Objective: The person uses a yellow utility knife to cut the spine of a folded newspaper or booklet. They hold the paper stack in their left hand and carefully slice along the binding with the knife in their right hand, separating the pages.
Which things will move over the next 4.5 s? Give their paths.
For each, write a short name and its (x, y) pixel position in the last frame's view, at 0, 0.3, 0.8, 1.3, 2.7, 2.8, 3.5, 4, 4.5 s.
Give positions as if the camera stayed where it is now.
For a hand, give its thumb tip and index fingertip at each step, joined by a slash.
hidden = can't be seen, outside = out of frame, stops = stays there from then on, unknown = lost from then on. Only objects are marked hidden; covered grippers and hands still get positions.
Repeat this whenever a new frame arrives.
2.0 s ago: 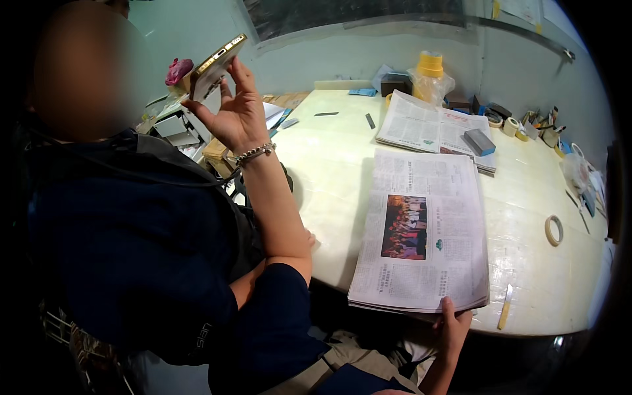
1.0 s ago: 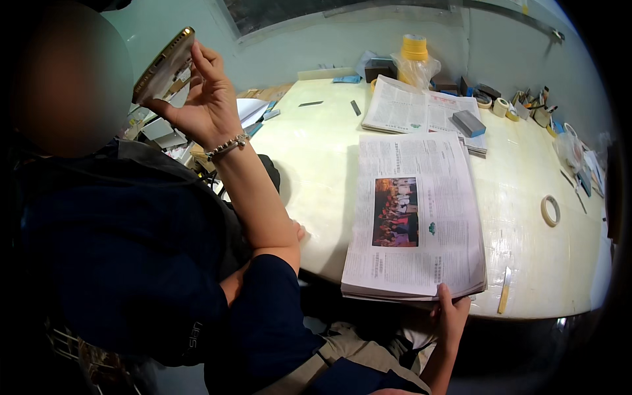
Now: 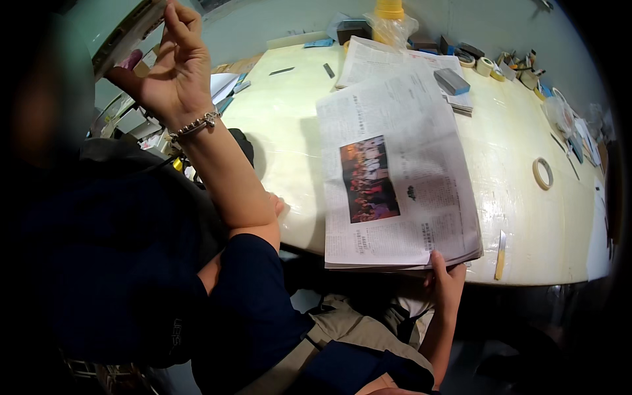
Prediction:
smartphone with gold-edged case: (130, 36) (371, 63) (465, 96) (494, 132) (494, 138) stops
newspaper stack with group photo: (397, 178) (400, 190) (402, 193) (414, 189) (420, 198) (420, 199) (430, 207) (414, 194) (410, 194)
left hand: (99, 78)/(159, 3) (325, 47)/(385, 44) (450, 77)/(473, 90) (484, 113)/(490, 120) (482, 168)/(491, 155) (473, 177)/(483, 165) (479, 237)/(473, 246) (478, 242)/(479, 246) (398, 183)/(412, 152)
right hand: (434, 251)/(430, 264) (431, 249)/(424, 267) (419, 258)/(414, 276) (422, 257)/(409, 284) (426, 250)/(413, 283) (426, 250)/(413, 283) (419, 248)/(416, 276) (427, 247)/(416, 262) (429, 247)/(418, 258)

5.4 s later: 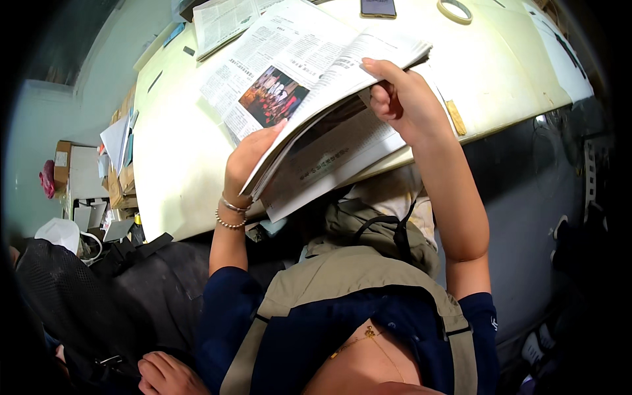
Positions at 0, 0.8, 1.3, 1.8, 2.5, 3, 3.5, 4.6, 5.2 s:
newspaper stack with group photo: (301, 89) (322, 69) (340, 82) (334, 96) (341, 95) outside (255, 9) outside (262, 4)
left hand: (287, 159)/(281, 129) (214, 146)/(219, 129) (202, 103)/(246, 86) (225, 124)/(215, 84) (235, 105)/(240, 97) (162, 50)/(162, 45) (287, 9)/outside outside (319, 2)/outside
right hand: (366, 61)/(367, 79) (371, 71)/(373, 52) (428, 113)/(421, 97) (442, 137)/(432, 122) (436, 138)/(440, 117) outside outside outside outside

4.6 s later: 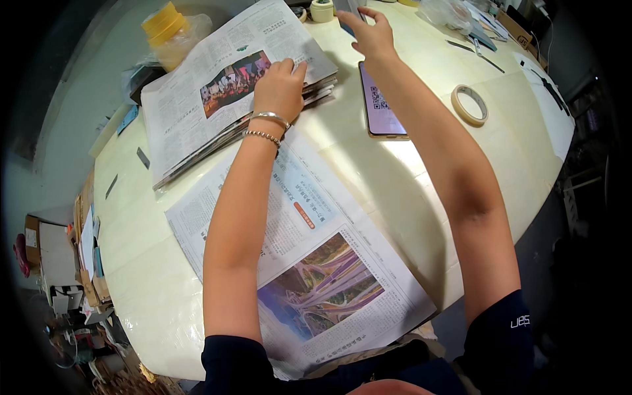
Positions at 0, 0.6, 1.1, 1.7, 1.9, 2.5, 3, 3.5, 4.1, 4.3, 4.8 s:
newspaper stack with group photo: (235, 79) (232, 89) (221, 98) stops
folded newspaper with highway photo: (301, 252) (301, 252) (301, 252) (301, 252) (301, 252) (301, 252) (301, 252) (301, 252) (286, 234) (286, 229) (308, 265)
grey and blue block: (350, 14) (328, 25) (297, 58) (297, 58) (297, 58) (297, 58) (297, 58) (297, 58) (297, 58) (297, 58) hidden
yellow utility knife: (466, 260) (466, 260) (466, 260) (466, 260) (466, 260) (466, 260) (466, 260) (466, 260) (470, 256) (460, 287) (454, 319)
left hand: (287, 83)/(303, 60) (307, 93)/(304, 66) (303, 91)/(285, 64) (309, 93)/(308, 62) (359, 97)/(338, 69) (388, 90)/(351, 65) (385, 87)/(349, 43) (390, 83)/(345, 42) (225, 165)/(199, 148) (217, 145)/(203, 143) (216, 142)/(205, 143)
right hand: (336, 16)/(357, 13) (309, 36)/(325, 14) (313, 38)/(318, 34) (423, 152)/(430, 129) (441, 170)/(450, 146) (444, 190)/(451, 176) (446, 183)/(450, 175) (463, 193)/(461, 184) (461, 257)/(466, 257) (452, 286)/(446, 286) (448, 317)/(433, 311)

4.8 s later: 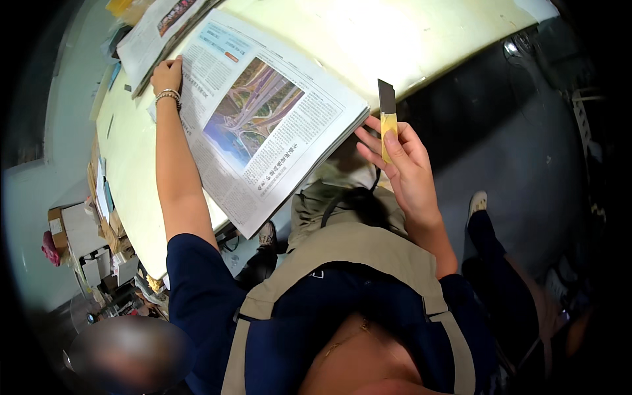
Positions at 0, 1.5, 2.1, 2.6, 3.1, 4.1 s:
yellow utility knife: (388, 118) (384, 126) (383, 133) (398, 139) (397, 130) (386, 138)
left hand: (180, 56)/(173, 62) (348, 85)/(372, 69) (350, 101)/(359, 95) (349, 133)/(363, 102) (350, 136)/(363, 100) (343, 125)/(346, 102)
right hand: (390, 127)/(375, 127) (343, 137)/(366, 133) (344, 136)/(366, 134) (364, 135)/(370, 128) (365, 123)/(363, 124) (354, 125)/(360, 129)

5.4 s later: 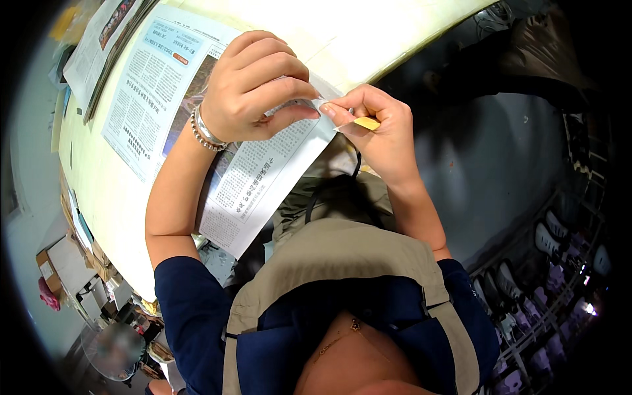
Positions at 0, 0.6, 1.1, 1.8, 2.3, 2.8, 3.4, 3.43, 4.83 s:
folded newspaper with highway photo: (202, 120) (206, 120) (212, 117) (216, 112) (213, 126) (209, 129) (224, 151) (223, 150) (214, 125)
yellow utility knife: (361, 122) (365, 123) (392, 87) (372, 89) (363, 100) (357, 127) (257, 248) (255, 252) (376, 134)
left hand: (307, 112)/(310, 91) (315, 115)/(308, 93) (328, 115)/(321, 92) (329, 116)/(328, 92) (328, 104)/(329, 87) (336, 99)/(337, 84) (339, 92)/(343, 78) (339, 91)/(344, 77) (291, 113)/(301, 108)
right hand: (324, 110)/(332, 110) (327, 114)/(328, 102) (404, 97)/(398, 84) (372, 76)/(371, 80) (364, 89)/(360, 93) (356, 121)/(352, 121) (264, 245)/(261, 239) (260, 250)/(258, 244) (388, 136)/(390, 128)

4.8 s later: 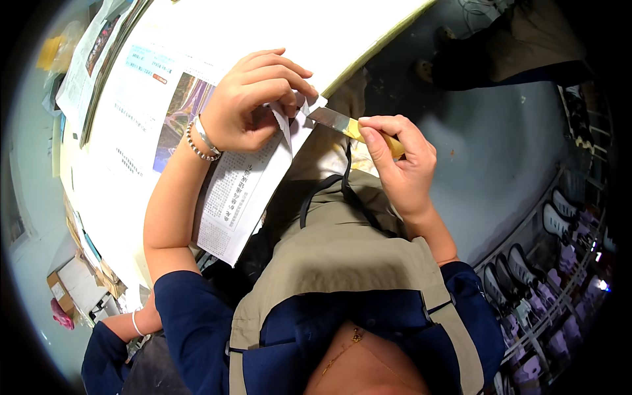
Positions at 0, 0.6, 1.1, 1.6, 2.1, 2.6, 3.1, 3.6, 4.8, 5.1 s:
yellow utility knife: (354, 128) (366, 116) (361, 76) (334, 73) (332, 76) (339, 75) (330, 63) (332, 73) (309, 65) (309, 65)
left hand: (267, 118)/(273, 112) (263, 115)/(271, 108) (253, 122)/(264, 118) (250, 124)/(263, 116) (249, 124)/(259, 118) (255, 120)/(262, 116) (255, 119)/(266, 111) (251, 122)/(258, 114) stops
right hand: (365, 129)/(368, 121) (375, 118)/(378, 112) (358, 109)/(341, 100) (308, 111)/(322, 109) (307, 111)/(321, 110) (310, 113)/(325, 109) (302, 105)/(311, 94) (301, 121)/(313, 103) (300, 101)/(309, 96) (301, 104)/(308, 98)

